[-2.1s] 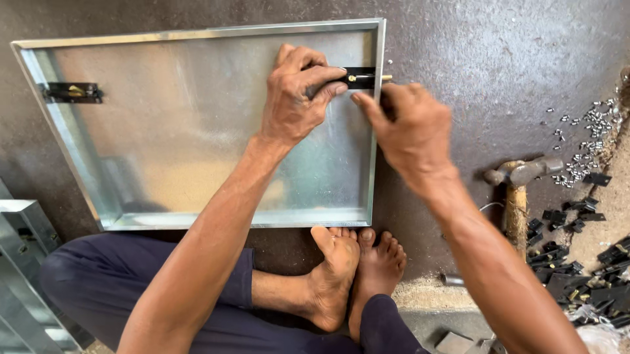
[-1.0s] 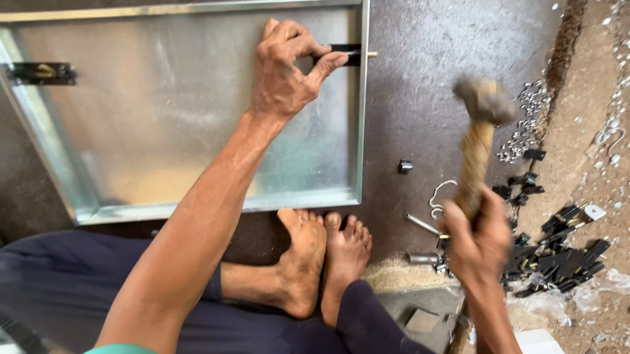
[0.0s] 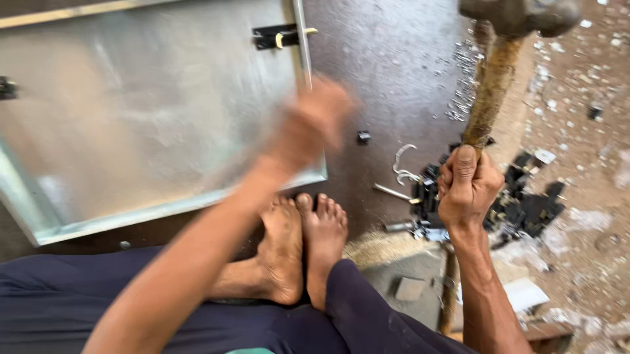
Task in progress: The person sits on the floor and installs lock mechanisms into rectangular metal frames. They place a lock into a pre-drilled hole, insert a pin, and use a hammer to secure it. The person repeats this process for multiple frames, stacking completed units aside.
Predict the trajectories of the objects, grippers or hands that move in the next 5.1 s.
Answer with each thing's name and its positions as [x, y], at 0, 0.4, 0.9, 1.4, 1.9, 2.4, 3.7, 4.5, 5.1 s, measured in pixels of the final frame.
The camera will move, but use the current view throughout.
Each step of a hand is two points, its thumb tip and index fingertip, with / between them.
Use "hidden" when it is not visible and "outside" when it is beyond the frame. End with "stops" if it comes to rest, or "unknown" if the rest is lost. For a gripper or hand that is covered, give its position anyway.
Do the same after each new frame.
rectangular metal tray frame: [148, 113] [148, 113] [148, 113] [148, 113] [148, 113] [148, 113] [148, 113] [150, 76] [171, 114]
wooden-handled hammer: [497, 74] [492, 128] [548, 75] [500, 110] [503, 143] [439, 57] [449, 214] [449, 214] [430, 199]
black sliding bolt lock: [278, 37] [278, 37] [278, 37] [278, 37] [278, 37] [278, 37] [308, 44] [308, 11] [296, 35]
thin steel punch: [394, 193] [364, 128] [316, 23] [343, 31] hidden hidden hidden [464, 161] [464, 161]
short thick steel cylinder: [398, 227] [398, 227] [398, 227] [398, 227] [362, 129] outside [404, 144] stops
left hand: [337, 111]/[344, 103] [381, 120]/[394, 111] [314, 31]/[318, 22] [331, 53]/[333, 37] [404, 198]/[413, 188] [309, 11]/outside [303, 43]/[297, 35] [163, 140]/[153, 143] [249, 195]/[242, 193]
right hand: [468, 154]/[452, 172] [474, 190]/[461, 202] [476, 146]/[448, 155] [474, 175]/[460, 194] [485, 201]/[470, 221] [444, 142]/[428, 167] [460, 159]/[465, 155] [310, 75]/[309, 63] [437, 230]/[461, 227]

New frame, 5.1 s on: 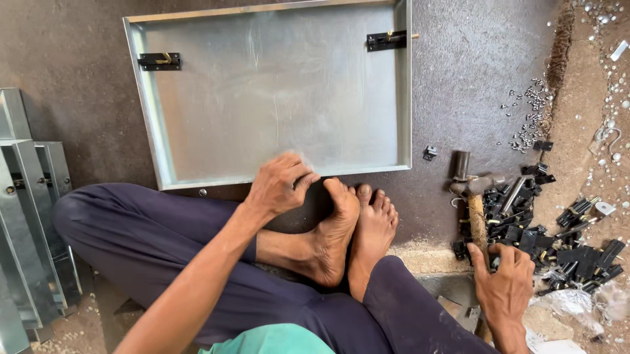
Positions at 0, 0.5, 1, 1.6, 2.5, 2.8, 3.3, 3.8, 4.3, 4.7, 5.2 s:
rectangular metal tray frame: [276, 96] [276, 96] [276, 96] [276, 96] [276, 96] [276, 96] [276, 96] [276, 96] [274, 94] outside outside
wooden-handled hammer: [477, 218] [493, 217] [403, 94] [418, 87] [414, 87] [570, 128] [415, 93] [468, 151] hidden hidden hidden
black sliding bolt lock: [387, 40] [387, 40] [387, 40] [387, 40] [387, 40] [387, 40] [387, 40] [379, 12] [354, 50] outside outside
right hand: [477, 250]/[501, 253] [489, 260]/[498, 256] [414, 158]/[411, 180] [420, 155]/[416, 174] [426, 159]/[423, 177] [469, 152]/[448, 160] [449, 154]/[434, 170] [459, 195]/[476, 195] [372, 164]/[363, 149] [356, 135]/[351, 123] [347, 144]/[347, 131]

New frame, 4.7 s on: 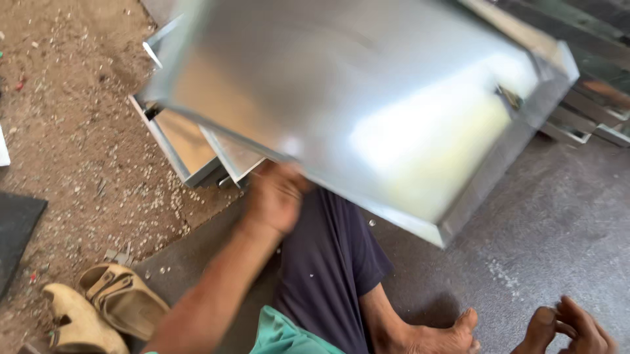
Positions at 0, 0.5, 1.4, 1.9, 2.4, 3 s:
rectangular metal tray frame: [359, 93] [248, 57] hidden hidden hidden hidden
black sliding bolt lock: [509, 96] outside hidden hidden hidden hidden
rectangular metal tray frame: hidden hidden outside outside outside [590, 290]
left hand: [294, 173]/[293, 163] [270, 79]/[279, 88] outside outside unknown
right hand: [484, 319]/[492, 308] [483, 318]/[492, 311] outside outside outside outside

